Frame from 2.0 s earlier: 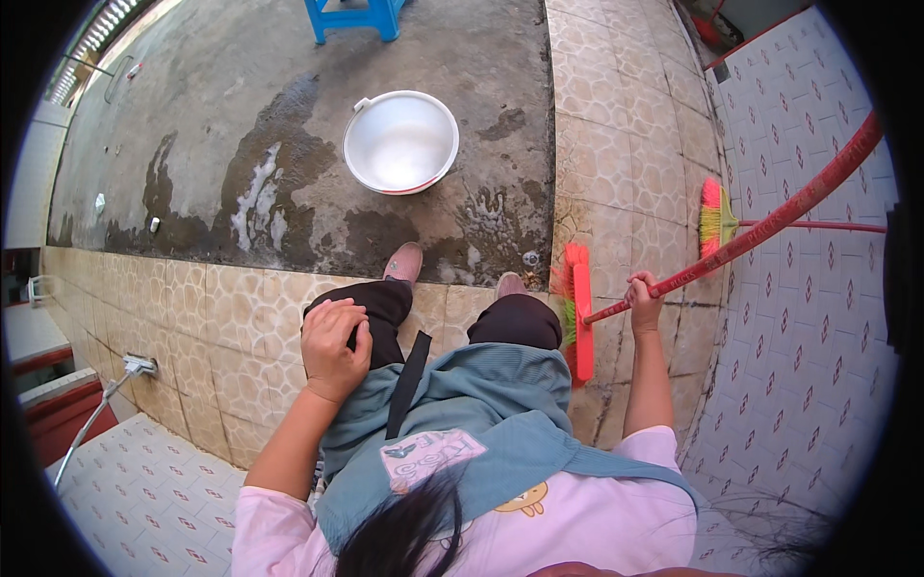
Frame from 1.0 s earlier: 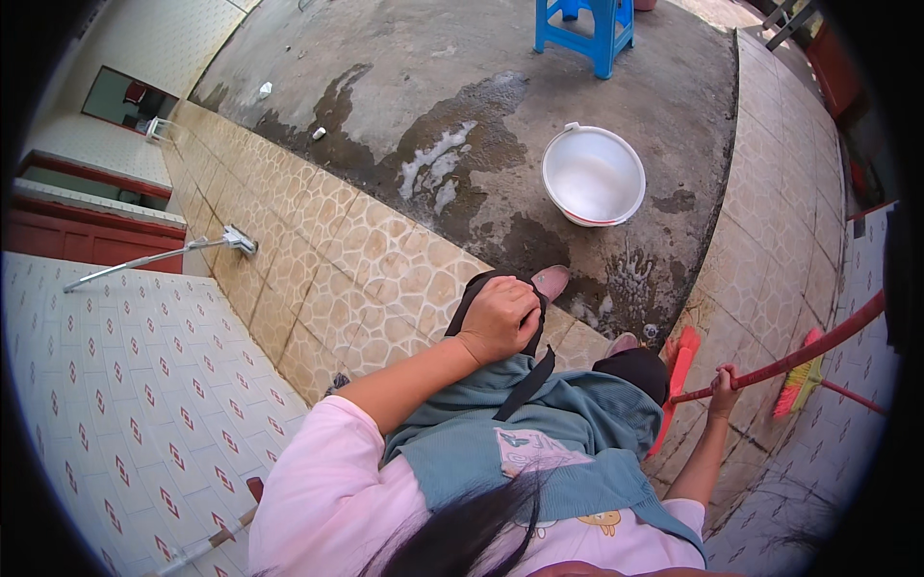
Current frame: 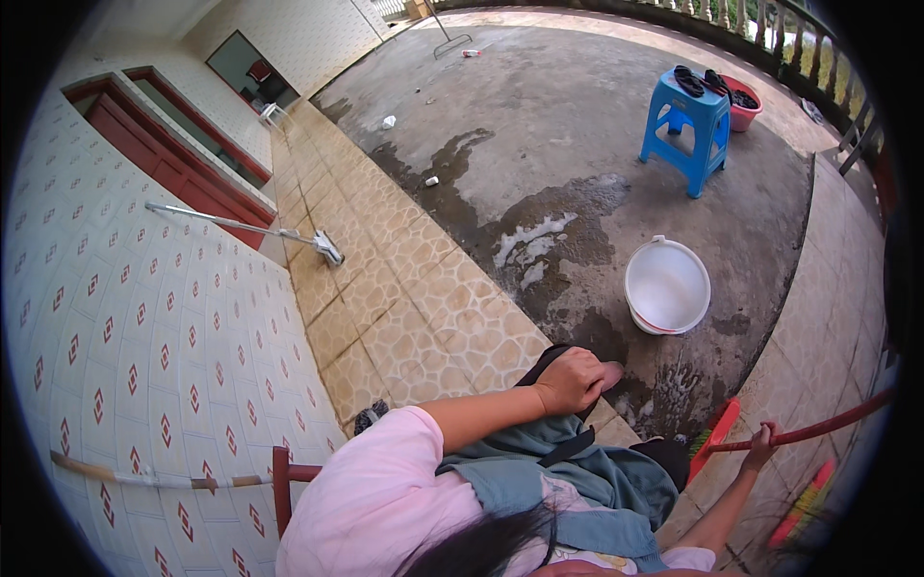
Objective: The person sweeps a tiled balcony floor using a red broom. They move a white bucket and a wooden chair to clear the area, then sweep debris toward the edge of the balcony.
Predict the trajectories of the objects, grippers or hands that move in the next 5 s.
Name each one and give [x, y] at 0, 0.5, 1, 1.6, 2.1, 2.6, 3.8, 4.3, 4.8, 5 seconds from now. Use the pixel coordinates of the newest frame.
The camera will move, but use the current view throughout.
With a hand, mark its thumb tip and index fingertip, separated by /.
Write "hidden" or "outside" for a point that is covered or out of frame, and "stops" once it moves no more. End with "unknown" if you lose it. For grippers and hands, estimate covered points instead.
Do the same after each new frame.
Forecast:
red push broom with red and green bristles: [794, 436] [752, 532] [794, 456] [790, 491] [802, 472] outside [720, 503] outside outside outside
right hand: [762, 428]/[761, 426] [733, 516]/[731, 516] [774, 436]/[772, 434] [763, 493]/[765, 492] [779, 455]/[777, 452] [689, 575]/[689, 572] [698, 528]/[700, 528] outside [678, 535]/[682, 535] [651, 560]/[653, 562]

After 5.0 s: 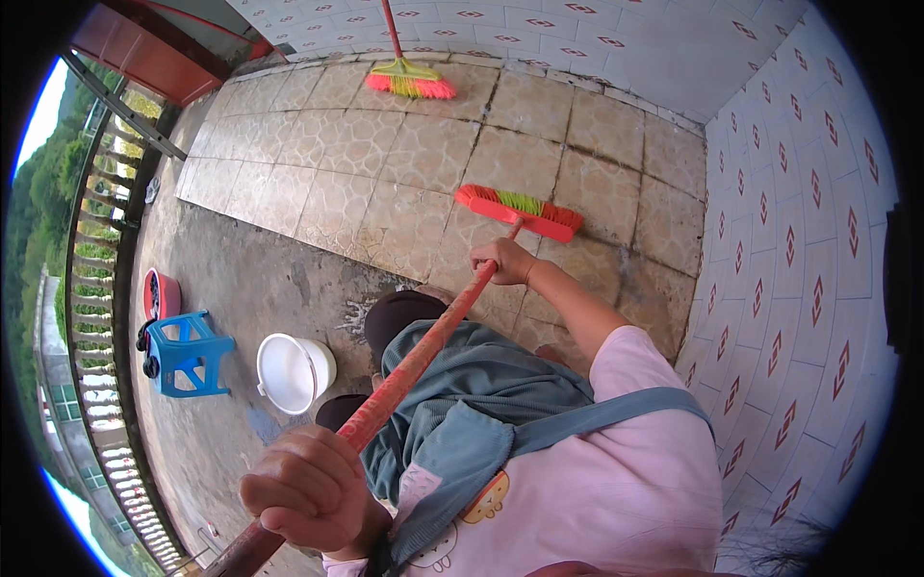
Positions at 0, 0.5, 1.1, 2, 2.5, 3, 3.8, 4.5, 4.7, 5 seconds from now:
red push broom with red and green bristles: [462, 304] [562, 320] [518, 337] [592, 344] [622, 277] [590, 357] [588, 352] [583, 294] [570, 342] [559, 376]
left hand: [265, 524]/[305, 500] [423, 458]/[436, 455] outside/[412, 575] [501, 224]/[477, 271] [545, 275]/[515, 301] [502, 276]/[484, 310] [484, 235]/[474, 270] [417, 304]/[416, 339] [403, 281]/[404, 321] [421, 315]/[416, 355]
right hand: [482, 271]/[482, 268] [580, 279]/[582, 277] [518, 296]/[517, 294] [594, 361]/[598, 352] [634, 265]/[634, 262] [612, 362]/[612, 360] [603, 369]/[603, 362] [594, 276]/[593, 276] [590, 340]/[589, 338] [577, 379]/[581, 373]

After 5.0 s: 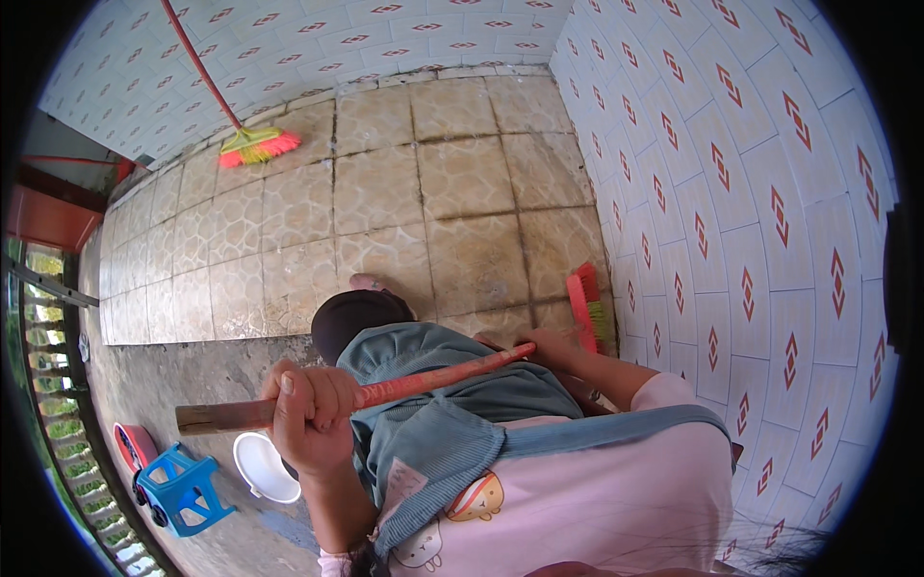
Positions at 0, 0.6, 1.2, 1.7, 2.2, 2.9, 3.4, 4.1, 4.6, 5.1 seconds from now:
red push broom with red and green bristles: [481, 365] [421, 347] [515, 352] [540, 310] [578, 282] [573, 279] [569, 320] [558, 343] [576, 338] [578, 313]
left hand: [284, 373]/[302, 408] [135, 497]/[183, 513] [120, 465]/[161, 479] [323, 235]/[338, 285] [258, 179]/[291, 250] [166, 324]/[233, 367] [365, 174]/[356, 231] [362, 190]/[357, 252] [415, 217]/[410, 279] [469, 299]/[444, 348]
right hand: [516, 355]/[518, 348] [439, 325]/[436, 318] [542, 311]/[545, 301] [556, 310]/[557, 304] [569, 290]/[573, 280] [565, 267]/[570, 260] [571, 334]/[568, 330] [557, 355]/[558, 346] [571, 344]/[571, 339] [559, 312]/[563, 309]

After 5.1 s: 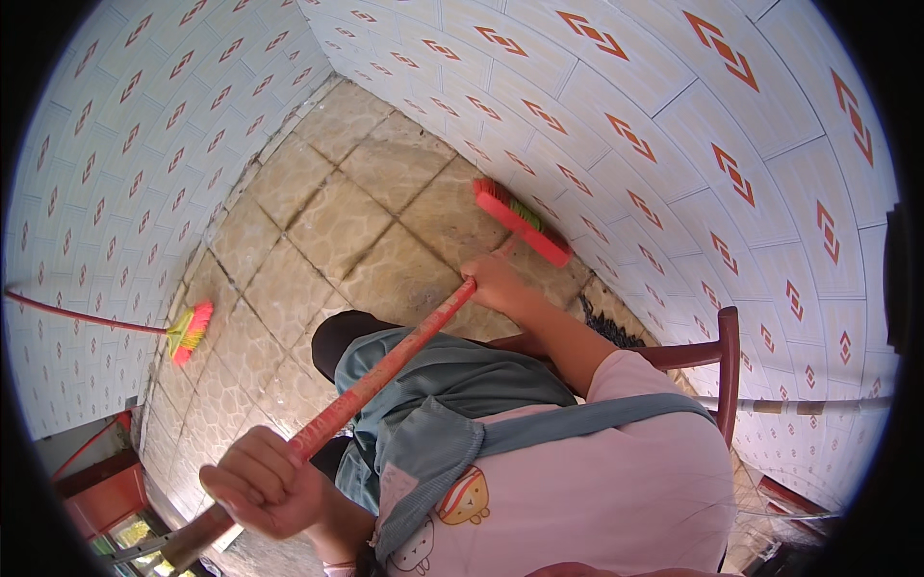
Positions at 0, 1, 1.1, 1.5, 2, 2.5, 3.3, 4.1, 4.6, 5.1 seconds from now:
red push broom with red and green bristles: [437, 319] [373, 292] [361, 292] [415, 352] [336, 333] [393, 370] [363, 359] [388, 309] [346, 251] [375, 316]
left hand: [217, 490]/[255, 498] [271, 499]/[292, 498] [236, 485]/[267, 493] [204, 454]/[236, 475] outside/[237, 573] [134, 468]/[168, 489] [113, 507]/[162, 525] [217, 481]/[260, 476] [270, 451]/[292, 443] [185, 443]/[220, 462]
right hand: [469, 290]/[470, 284] [395, 244]/[398, 241] [385, 252]/[389, 249] [466, 312]/[468, 309] [360, 299]/[365, 293] [445, 339]/[448, 334] [410, 322]/[414, 319] [428, 252]/[428, 251] [368, 197]/[368, 195] [423, 269]/[428, 266]

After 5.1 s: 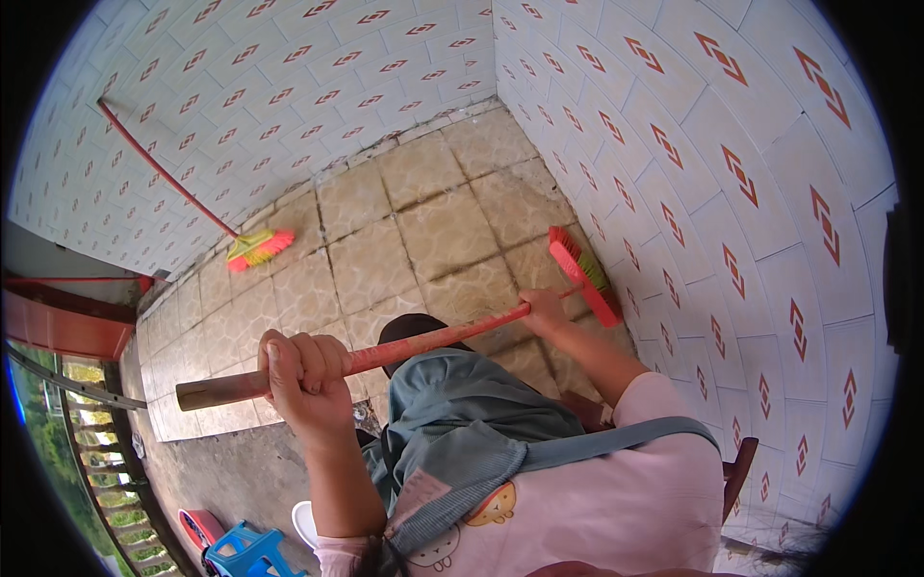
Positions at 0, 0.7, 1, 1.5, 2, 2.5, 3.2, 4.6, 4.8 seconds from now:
red push broom with red and green bristles: [481, 326] [477, 265] [455, 244] [473, 303] [442, 275] [439, 339] [386, 335] [324, 401] [373, 389]
left hand: [273, 340]/[294, 375] [304, 264]/[318, 300] [323, 283]/[337, 315] [267, 294]/[287, 327] [306, 334]/[325, 356] [224, 347]/[248, 378] [212, 425]/[244, 450] [208, 547]/[243, 555] [203, 520]/[238, 532]
right hand: [518, 307]/[523, 307] [515, 254]/[521, 256] [478, 224]/[482, 224] [518, 294]/[523, 295] [477, 243]/[478, 241] [494, 323]/[497, 322] [426, 298]/[427, 297] [357, 362]/[351, 360] [416, 343]/[415, 340]

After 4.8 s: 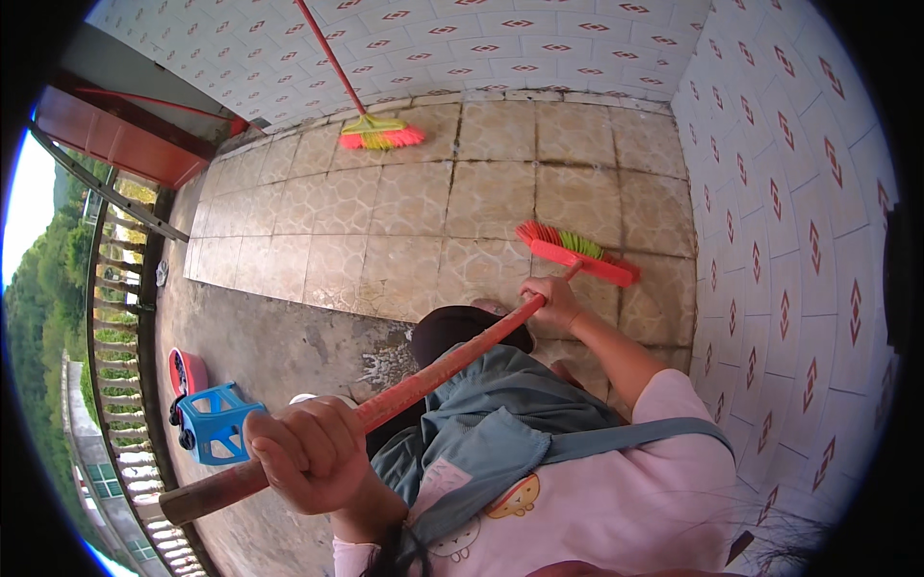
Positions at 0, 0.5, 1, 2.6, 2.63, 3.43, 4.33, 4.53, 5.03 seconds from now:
red push broom with red and green bristles: [498, 330] [476, 331] [464, 303] [536, 247] [527, 244] [582, 245] [585, 245] [581, 262] [488, 278]
left hand: [253, 437]/[296, 460] [267, 454]/[308, 475] [303, 437]/[334, 445] [416, 323]/[433, 343] [405, 326]/[424, 347] [476, 256]/[482, 285] [466, 239]/[472, 274] [452, 254]/[461, 289] [236, 345]/[277, 383]
right hand: [525, 297]/[525, 294] [505, 290]/[505, 288] [489, 264]/[488, 263] [550, 223]/[551, 223] [539, 223]/[540, 223] [609, 227]/[610, 227] [609, 230]/[609, 232] [609, 243]/[609, 244] [507, 260]/[507, 261]

